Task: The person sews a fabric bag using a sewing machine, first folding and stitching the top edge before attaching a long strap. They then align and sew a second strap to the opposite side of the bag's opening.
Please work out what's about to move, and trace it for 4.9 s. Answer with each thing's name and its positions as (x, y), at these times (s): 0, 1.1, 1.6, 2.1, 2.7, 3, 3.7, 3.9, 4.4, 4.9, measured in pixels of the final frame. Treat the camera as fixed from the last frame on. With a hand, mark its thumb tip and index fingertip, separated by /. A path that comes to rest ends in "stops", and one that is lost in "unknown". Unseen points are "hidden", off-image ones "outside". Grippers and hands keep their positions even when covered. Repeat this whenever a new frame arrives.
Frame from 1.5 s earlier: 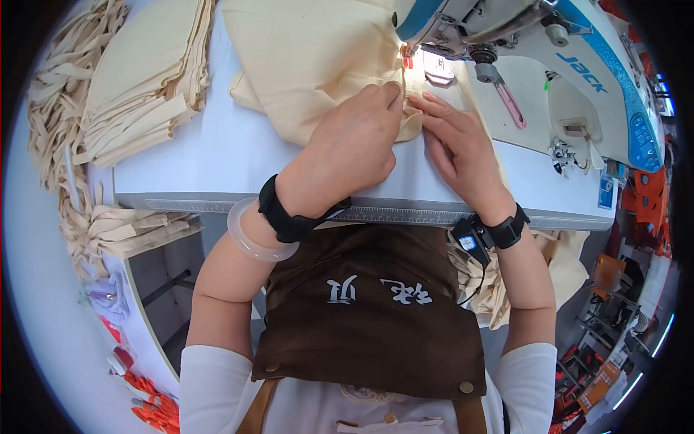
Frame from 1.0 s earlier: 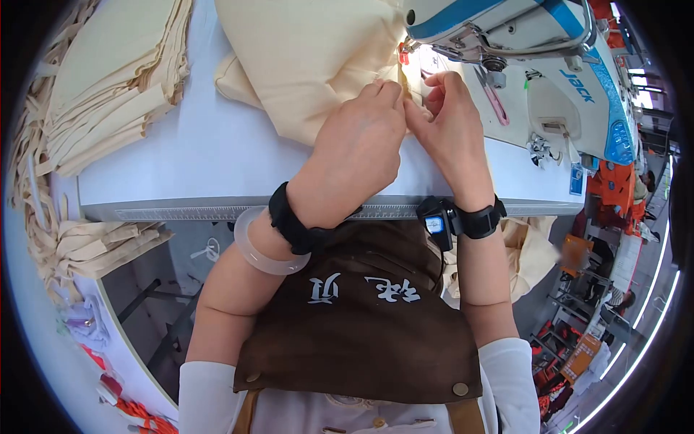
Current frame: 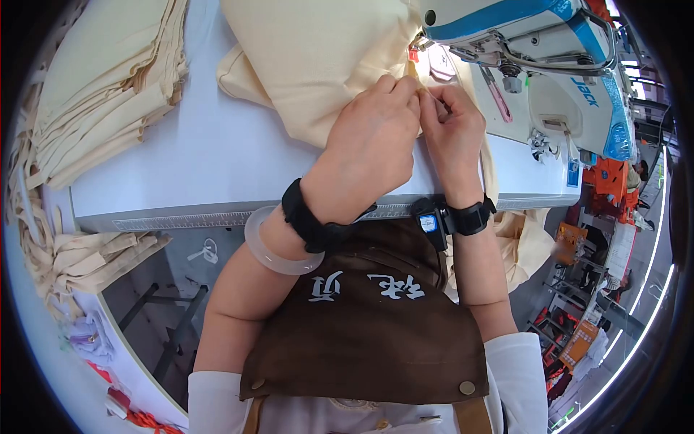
cream fabric bag: (320, 63) (340, 44) (361, 36) (349, 40) (349, 41) (350, 29) (355, 4) (371, 5) (372, 27) (381, 56)
long cream fabric strap: (488, 174) (488, 174) (488, 174) (488, 174) (488, 174) (488, 174) (488, 174) (488, 174) (488, 174) (527, 162)
left hand: (395, 141)/(411, 107) (400, 115)/(416, 89) (402, 112)/(416, 96) (397, 124)/(417, 94) (397, 120)/(419, 91) (396, 108)/(418, 83) (392, 91)/(422, 70) (390, 94)/(423, 71) (384, 99)/(419, 67) (489, 146)/(486, 111)
right hand: (421, 95)/(427, 98) (426, 138)/(429, 98) (438, 132)/(432, 102) (438, 135)/(432, 109) (432, 134)/(432, 107) (429, 127)/(433, 103) (423, 110)/(427, 96) (428, 114)/(431, 97) (497, 126)/(509, 113) (518, 170)/(525, 165)

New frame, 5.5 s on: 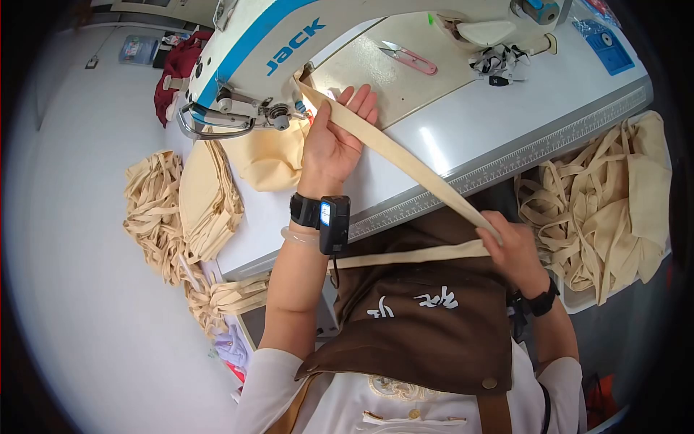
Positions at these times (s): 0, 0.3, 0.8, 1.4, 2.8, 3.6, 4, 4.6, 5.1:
long cream fabric strap: (434, 182) (444, 181) (464, 185) (530, 207) (450, 247) (429, 229) (417, 217) (422, 207) (427, 188)
left hand: (327, 98)/(353, 85) (308, 89)/(327, 84) (404, 129)/(432, 127) (424, 159)/(465, 139) (376, 258)/(382, 245) (382, 222)/(395, 169) (370, 167)/(380, 149) (369, 160)/(381, 149) (407, 174)/(414, 156)
right hand: (479, 233)/(482, 218) (508, 235)/(504, 220) (525, 234)/(525, 223) (610, 242)/(614, 225) (519, 251)/(530, 256) (484, 255)/(489, 236) (453, 244)/(452, 221) (464, 238)/(459, 222) (442, 218)/(449, 203)

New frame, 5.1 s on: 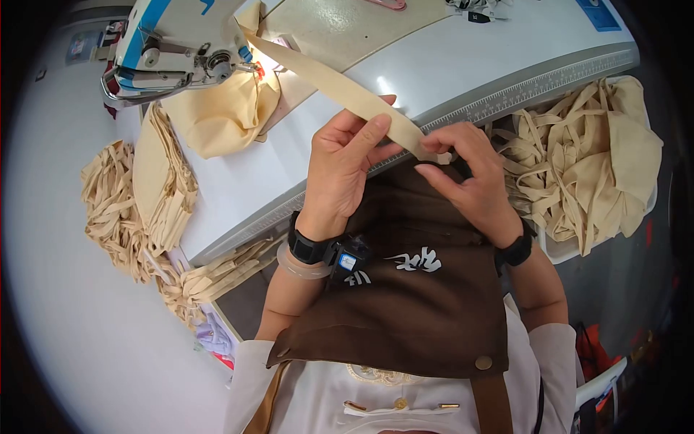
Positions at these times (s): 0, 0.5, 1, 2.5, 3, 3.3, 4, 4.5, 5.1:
long cream fabric strap: (403, 132) (438, 115) (472, 99) (380, 230) (329, 251) (316, 258) (307, 245) (286, 228) (293, 212)
left hand: (380, 115)/(386, 96) (416, 109)/(413, 93) (415, 102)/(423, 69) (274, 275)/(273, 283) (278, 279)/(278, 279) (293, 266)/(296, 263) (297, 248)/(290, 241) (273, 230)/(266, 223) (279, 218)/(263, 208)
right hand: (424, 166)/(432, 147) (454, 135)/(453, 127) (497, 128)/(483, 123) (474, 171)/(467, 153) (385, 221)/(361, 195) (326, 255)/(338, 253) (309, 254)/(301, 236) (305, 230)/(291, 225) (313, 214)/(308, 212)

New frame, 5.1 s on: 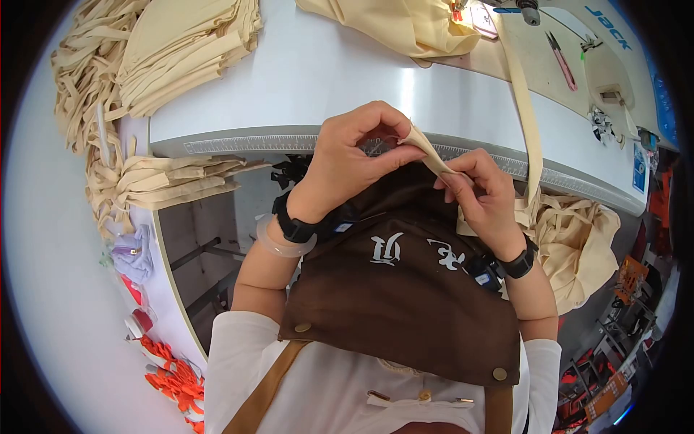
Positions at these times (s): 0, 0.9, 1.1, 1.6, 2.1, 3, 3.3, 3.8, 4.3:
cream fabric bag: (390, 24) (390, 24) (390, 24) (390, 24) (390, 24) (390, 24) (390, 24) (390, 24) outside
long cream fabric strap: (434, 161) (438, 150) (438, 152) (442, 159) (458, 171) (482, 175) (481, 161) (490, 152) (527, 134)
left hand: (412, 157)/(406, 133) (418, 147)/(419, 135) (417, 141)/(419, 132) (427, 135)/(423, 129) (446, 135)/(443, 121) (462, 129)/(458, 111) (461, 120)/(456, 108) (474, 97)/(464, 91) (443, 44)/(448, 35)
right hand: (447, 175)/(442, 170) (440, 145)/(444, 131) (434, 141)/(440, 126) (441, 137)/(445, 123) (459, 132)/(463, 124) (479, 130)/(467, 108) (478, 122)/(475, 105) (480, 90)/(468, 91) (500, 47)/(494, 45)

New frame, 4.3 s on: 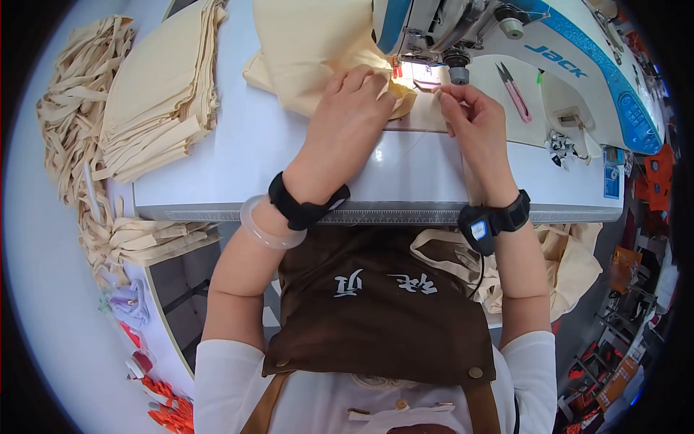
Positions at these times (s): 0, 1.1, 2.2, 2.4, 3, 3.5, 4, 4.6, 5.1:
cream fabric bag: (317, 54) (311, 63) (311, 65) (310, 65) (312, 63) (304, 66) (307, 62) stops
long cream fabric strap: (471, 184) (481, 240) stops
left hand: (378, 113)/(383, 101) (383, 129)/(394, 104) (394, 127)/(399, 99) (394, 133)/(399, 100) (396, 127)/(408, 95) (386, 130)/(399, 97) (388, 126)/(400, 95) stops
right hand: (440, 99)/(436, 97) (403, 86)/(412, 86) (408, 84)/(415, 83) (408, 83)/(416, 83) (408, 83)/(418, 79) (412, 87)/(420, 81) (413, 85)/(419, 83) (412, 82)/(420, 80) (411, 81)/(424, 78)

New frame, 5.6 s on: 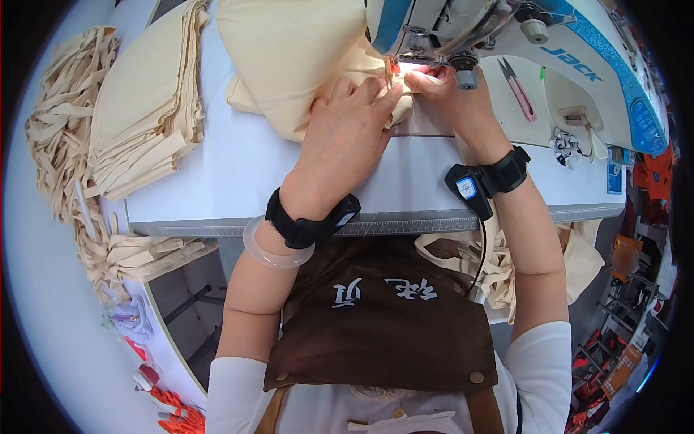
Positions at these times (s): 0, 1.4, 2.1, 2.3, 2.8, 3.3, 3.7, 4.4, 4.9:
cream fabric bag: (295, 63) (295, 69) (295, 63) (296, 62) (293, 55) (289, 51) (291, 39) (280, 35) (293, 63)
long cream fabric strap: (490, 233) (488, 229) (487, 227) (487, 227) (487, 222) (485, 221) (487, 243) (513, 201) (513, 201)
left hand: (384, 128)/(398, 90) (379, 125)/(401, 102) (385, 120)/(406, 93) (385, 119)/(408, 98) (386, 110)/(405, 98) (383, 108)/(398, 93) (360, 77)/(365, 67) (355, 49)/(352, 46) (314, 140)/(307, 146)
right hand: (406, 77)/(418, 74) (401, 75)/(419, 63) (400, 71)/(415, 61) (403, 71)/(413, 62) (404, 77)/(420, 68) (403, 77)/(417, 65) (430, 92)/(445, 57) (427, 173)/(432, 151) (382, 164)/(394, 123)

